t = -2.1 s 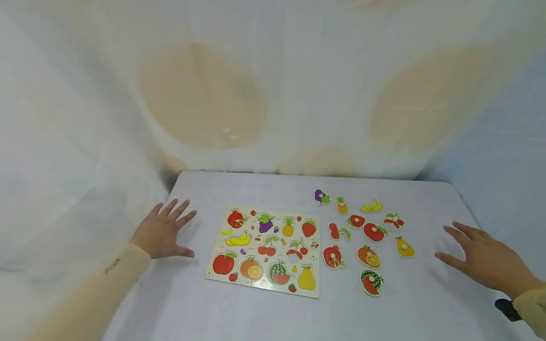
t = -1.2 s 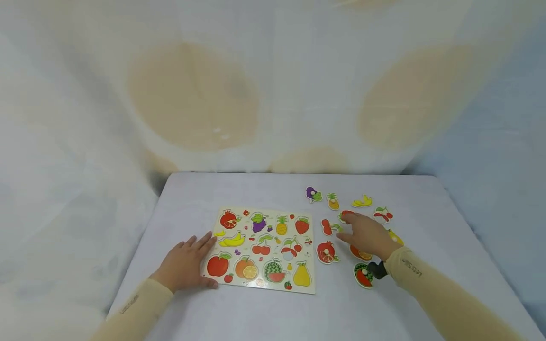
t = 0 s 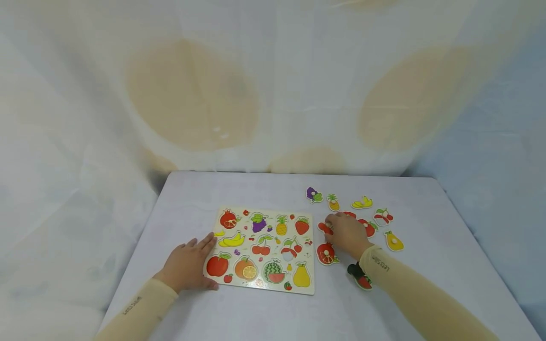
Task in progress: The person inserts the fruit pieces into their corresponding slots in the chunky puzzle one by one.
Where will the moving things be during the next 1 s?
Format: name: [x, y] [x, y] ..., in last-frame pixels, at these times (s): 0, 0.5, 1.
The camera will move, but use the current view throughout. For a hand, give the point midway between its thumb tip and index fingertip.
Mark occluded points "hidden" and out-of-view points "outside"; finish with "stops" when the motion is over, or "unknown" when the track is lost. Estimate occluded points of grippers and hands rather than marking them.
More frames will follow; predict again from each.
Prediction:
red cherries puzzle piece: [326, 228] [328, 230] [313, 231]
right hand: [327, 230] [327, 234] [312, 234]

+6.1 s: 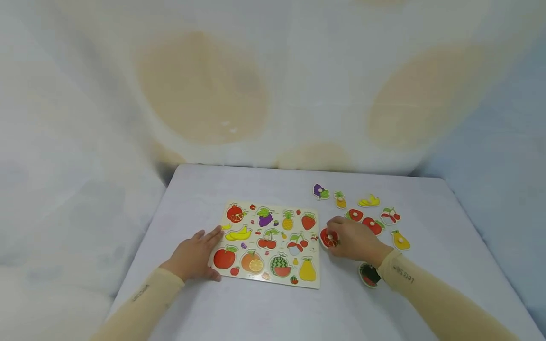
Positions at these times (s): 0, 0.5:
red pomegranate puzzle piece: [328, 238] [283, 215]
right hand: [328, 244] [284, 223]

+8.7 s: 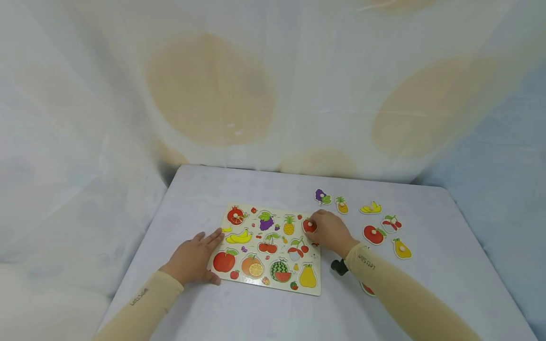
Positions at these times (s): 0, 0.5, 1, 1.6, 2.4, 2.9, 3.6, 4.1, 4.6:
right hand: [308, 230] [308, 230] [318, 227] [347, 214] [342, 208] [343, 210] [344, 211] [344, 213] [332, 215]

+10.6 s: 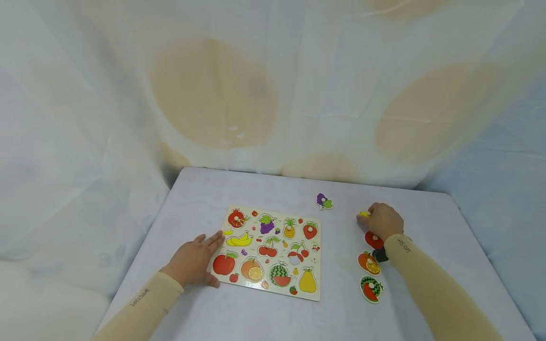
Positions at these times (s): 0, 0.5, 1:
yellow banana puzzle piece: [364, 214] [354, 213] [311, 215]
right hand: [365, 217] [354, 215] [311, 217]

